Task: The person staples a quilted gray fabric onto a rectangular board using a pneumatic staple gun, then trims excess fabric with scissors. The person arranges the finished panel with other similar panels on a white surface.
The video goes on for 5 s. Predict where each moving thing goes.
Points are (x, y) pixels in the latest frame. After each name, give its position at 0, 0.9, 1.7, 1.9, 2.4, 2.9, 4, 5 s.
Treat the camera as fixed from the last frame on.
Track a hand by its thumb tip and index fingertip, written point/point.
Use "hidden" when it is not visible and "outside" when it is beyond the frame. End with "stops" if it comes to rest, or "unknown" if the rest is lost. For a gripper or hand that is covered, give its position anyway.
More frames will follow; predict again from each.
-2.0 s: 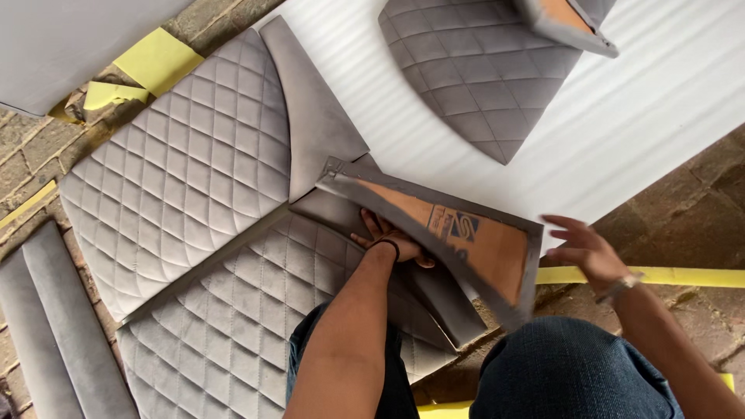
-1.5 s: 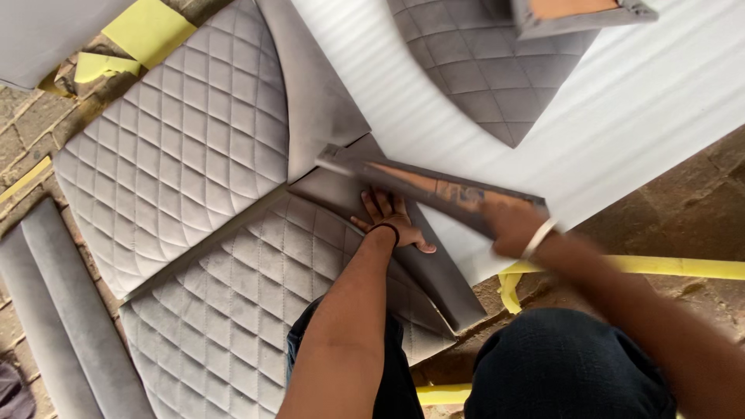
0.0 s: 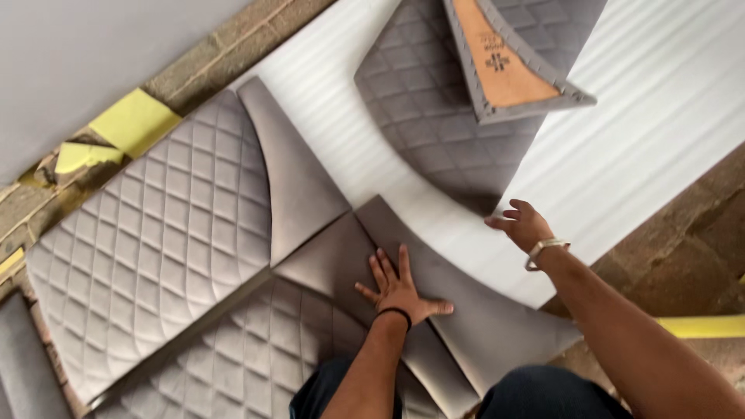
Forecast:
curved triangular gray padded panel: (506, 70) (506, 70) (553, 117) (443, 83) (360, 132) (378, 109) (331, 52) (308, 110)
diamond-quilted gray panel: (466, 99) (576, 119) (576, 140) (576, 140) (576, 140) (576, 140) (576, 140) (586, 135)
left hand: (452, 312)/(398, 248) (451, 307)/(394, 253) (452, 310)/(397, 252) (450, 307)/(397, 252) (447, 306)/(401, 252) (447, 311)/(404, 256) (419, 267)/(402, 250) (404, 292)/(404, 254)
right hand: (488, 221)/(513, 206) (663, 212)/(654, 238) (594, 158)/(614, 147) (506, 95)/(514, 93) (383, 195)/(384, 168) (395, 144)/(408, 142) (321, 145)/(364, 121) (591, 199)/(642, 214)

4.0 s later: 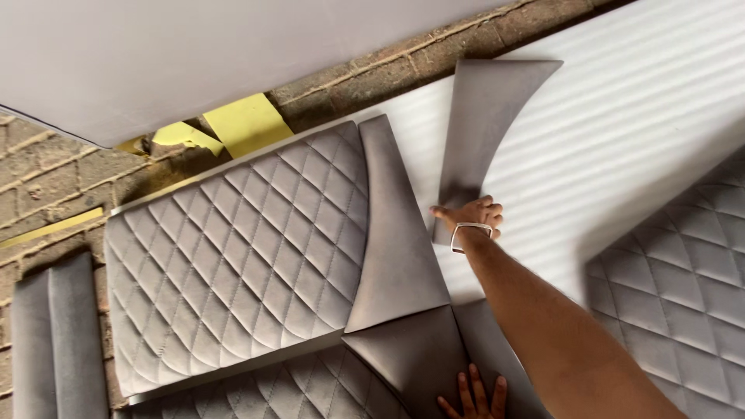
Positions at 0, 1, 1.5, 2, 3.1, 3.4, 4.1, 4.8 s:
curved triangular gray padded panel: (487, 122) (432, 175) stops
diamond-quilted gray panel: (681, 297) outside (662, 189) (625, 138) (621, 145) (614, 148) stops
left hand: (509, 394)/(499, 375) outside/(493, 369) (490, 395)/(486, 359) (494, 380)/(493, 369) (485, 407)/(491, 369) (485, 407)/(489, 370) outside/(491, 370) outside
right hand: (436, 215)/(491, 202) outside (643, 287)/(651, 291) (596, 225)/(604, 234) (571, 229)/(575, 250) (563, 302)/(606, 285) (556, 404)/(591, 338) outside

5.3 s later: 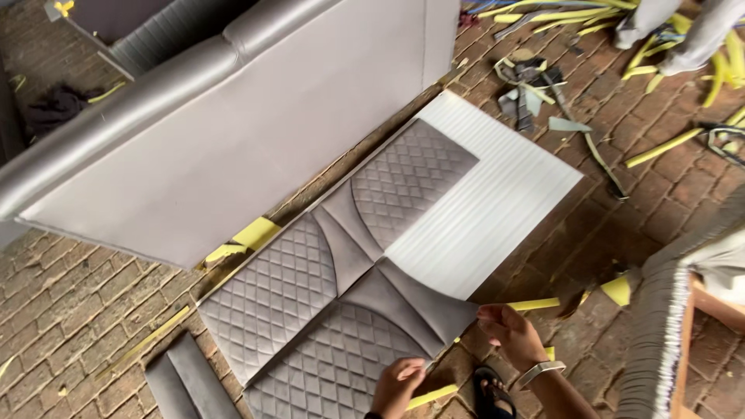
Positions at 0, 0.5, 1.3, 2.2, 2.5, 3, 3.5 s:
left hand: (423, 372)/(421, 363) (407, 361)/(405, 351) outside (381, 415)/(380, 401) (476, 298)/(471, 290) (600, 194)/(598, 193) (670, 63)/(669, 68)
right hand: (482, 323)/(478, 314) (530, 302)/(516, 292) outside (570, 319)/(556, 315) (705, 226)/(691, 229) outside outside

